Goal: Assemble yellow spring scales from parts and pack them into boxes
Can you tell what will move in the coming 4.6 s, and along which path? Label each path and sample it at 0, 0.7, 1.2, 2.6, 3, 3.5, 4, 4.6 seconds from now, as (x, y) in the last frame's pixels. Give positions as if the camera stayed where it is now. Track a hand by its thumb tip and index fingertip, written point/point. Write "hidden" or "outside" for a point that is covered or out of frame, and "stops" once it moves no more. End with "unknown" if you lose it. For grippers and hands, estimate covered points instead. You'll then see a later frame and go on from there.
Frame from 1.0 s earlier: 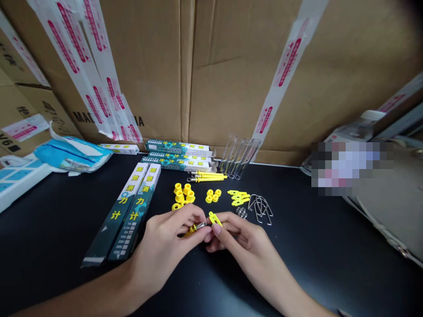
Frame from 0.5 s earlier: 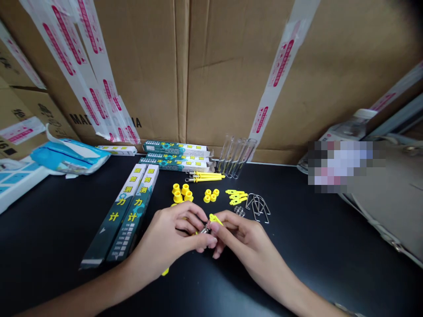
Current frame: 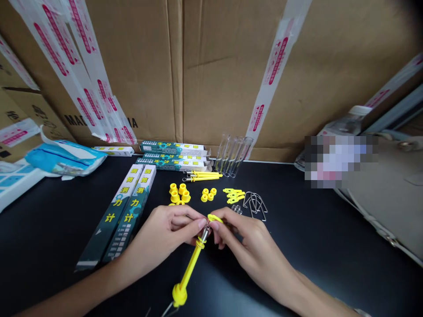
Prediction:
yellow scale rod with spring and hook: (192, 263) (195, 233) (187, 237) (185, 232) (184, 230) (187, 233) (176, 266) (179, 267)
flat yellow slotted plastic tab: (215, 218) (217, 215) (215, 214) (212, 217) (212, 220) (211, 222) (212, 221) (209, 230)
left hand: (209, 223)/(210, 226) (201, 223)/(206, 225) (202, 225)/(204, 223) (200, 224)/(204, 227) (196, 223)/(199, 227) (196, 225)/(200, 227) stops
right hand: (212, 222)/(209, 238) (209, 216)/(207, 230) (207, 215)/(206, 232) (205, 219)/(203, 234) (205, 223)/(202, 226) (205, 224)/(200, 231) (205, 224)/(203, 230) (205, 230)/(213, 244)

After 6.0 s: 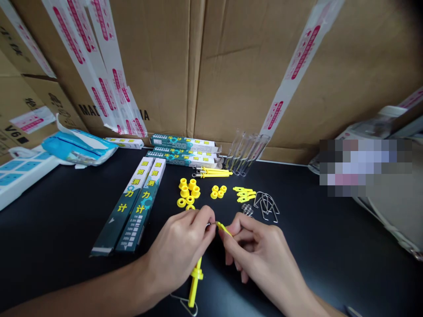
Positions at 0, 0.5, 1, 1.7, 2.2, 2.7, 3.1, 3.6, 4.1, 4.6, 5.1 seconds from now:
yellow scale rod with spring and hook: (198, 263) (199, 264) (198, 264) (190, 244) (189, 229) (193, 228) (191, 243) (189, 256) (195, 228) (190, 257) (199, 231)
flat yellow slotted plastic tab: (224, 230) (223, 229) (221, 229) (231, 219) (234, 221) (235, 223) (232, 226) (233, 226) (233, 226) (231, 227) (236, 221)
left hand: (210, 225)/(214, 230) (209, 225)/(214, 230) (208, 224)/(212, 231) (219, 214)/(212, 212) (215, 217)/(206, 203) (211, 219)/(208, 212) (206, 218)/(201, 214) (206, 219)/(206, 210) (207, 219)/(204, 208) (205, 220)/(203, 216) (214, 225)/(212, 216)
right hand: (218, 229)/(230, 245) (218, 233)/(228, 247) (218, 233)/(227, 245) (220, 213)/(210, 220) (217, 216)/(212, 227) (218, 217)/(210, 226) (216, 222)/(205, 223) (215, 221)/(205, 224) (215, 222)/(206, 225) (216, 223)/(204, 222) (218, 216)/(213, 224)

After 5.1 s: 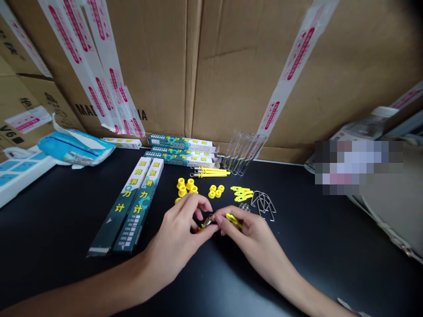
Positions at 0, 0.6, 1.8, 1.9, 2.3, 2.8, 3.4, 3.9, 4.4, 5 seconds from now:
yellow scale rod with spring and hook: (197, 230) (193, 223) (191, 265) (191, 266) (188, 273) (195, 286) (200, 257) (199, 228) (201, 230) (205, 232)
flat yellow slotted plastic tab: (233, 220) (237, 217) (239, 226) (239, 227) (237, 230) (239, 226) (245, 211) (231, 215) (241, 222) (244, 223)
left hand: (212, 225)/(210, 216) (214, 220)/(214, 217) (226, 232)/(219, 265) (230, 236)/(219, 269) (236, 253)/(219, 272) (241, 245)/(228, 267) (222, 220)/(221, 231) (213, 224)/(210, 241) (213, 224)/(209, 242) (218, 223)/(221, 226)
right hand: (215, 215)/(210, 224) (219, 213)/(216, 224) (221, 232)/(217, 245) (223, 234)/(218, 247) (218, 239)/(217, 250) (223, 234)/(221, 245) (234, 210)/(223, 206) (229, 220)/(221, 220) (223, 222)/(218, 221) (222, 222)/(238, 238)

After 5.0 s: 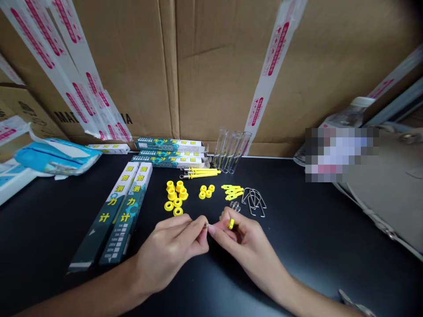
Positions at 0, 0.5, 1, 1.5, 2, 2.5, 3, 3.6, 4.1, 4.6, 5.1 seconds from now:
yellow scale rod with spring and hook: (192, 236) (190, 235) (194, 233) (194, 231) (194, 229) (191, 232) (186, 234) (187, 233) (187, 233) (185, 231) (184, 228)
flat yellow slotted plastic tab: (231, 224) (235, 225) (234, 224) (236, 222) (235, 225) (233, 227) (232, 225) (228, 223) (229, 220) (230, 222) (217, 209)
left hand: (204, 226)/(208, 228) (199, 226)/(206, 215) (206, 224)/(208, 228) (202, 229)/(211, 223) (207, 228)/(209, 222) (210, 230)/(208, 226) (206, 224)/(203, 227) (205, 223)/(206, 222) (205, 225)/(207, 226) (202, 220)/(202, 223) (194, 219)/(198, 220)
right hand: (209, 224)/(226, 239) (211, 223)/(207, 215) (211, 220)/(207, 226) (213, 219)/(209, 223) (213, 221)/(209, 226) (213, 223)/(210, 229) (212, 221)/(209, 224) (212, 220)/(208, 228) (210, 217)/(206, 228) (210, 220)/(204, 224) (222, 216)/(209, 204)

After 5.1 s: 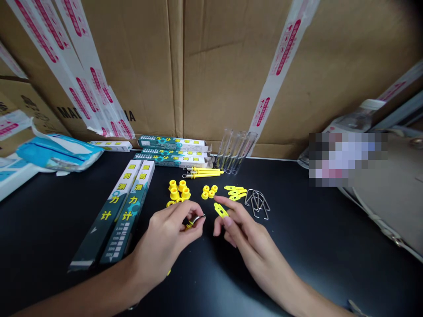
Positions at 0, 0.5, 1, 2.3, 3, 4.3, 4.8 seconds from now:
yellow scale rod with spring and hook: (187, 229) (184, 238) (180, 254) (189, 234) (187, 233) (198, 231) (196, 233)
flat yellow slotted plastic tab: (221, 210) (215, 216) (215, 221) (232, 221) (233, 221) (236, 223) (237, 224)
left hand: (197, 219)/(201, 221) (199, 219)/(203, 221) (198, 219)/(202, 222) (210, 231)/(207, 226) (211, 229)/(210, 226) (207, 226)/(216, 230) (208, 226)/(213, 226)
right hand: (226, 218)/(213, 205) (218, 221)/(214, 226) (215, 228)/(218, 237) (212, 220)/(211, 232) stops

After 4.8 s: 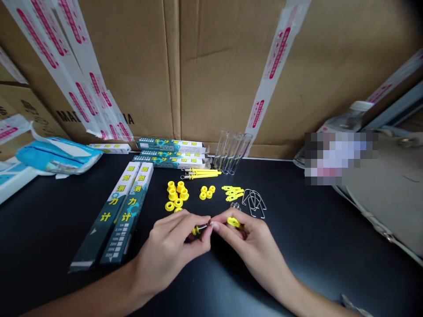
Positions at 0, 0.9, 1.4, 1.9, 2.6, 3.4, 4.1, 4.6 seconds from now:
yellow scale rod with spring and hook: (194, 232) (186, 236) (186, 239) (214, 251) (217, 249) (213, 252) (207, 253) (196, 258)
flat yellow slotted plastic tab: (234, 223) (230, 227) (220, 231) (223, 233) (222, 237) (222, 236) (228, 213) (215, 216)
left hand: (205, 225)/(210, 225) (199, 228)/(208, 231) (206, 207)/(206, 214) (207, 208)/(208, 202) (207, 210)/(213, 208) (208, 211)/(213, 213) (204, 213)/(205, 210) (203, 212)/(180, 206)
right hand: (211, 222)/(209, 230) (210, 227)/(206, 234) (197, 235)/(192, 228) (206, 227)/(205, 243) (207, 230)/(214, 246) (205, 230)/(208, 247) (223, 211)/(211, 205) (214, 217)/(205, 209)

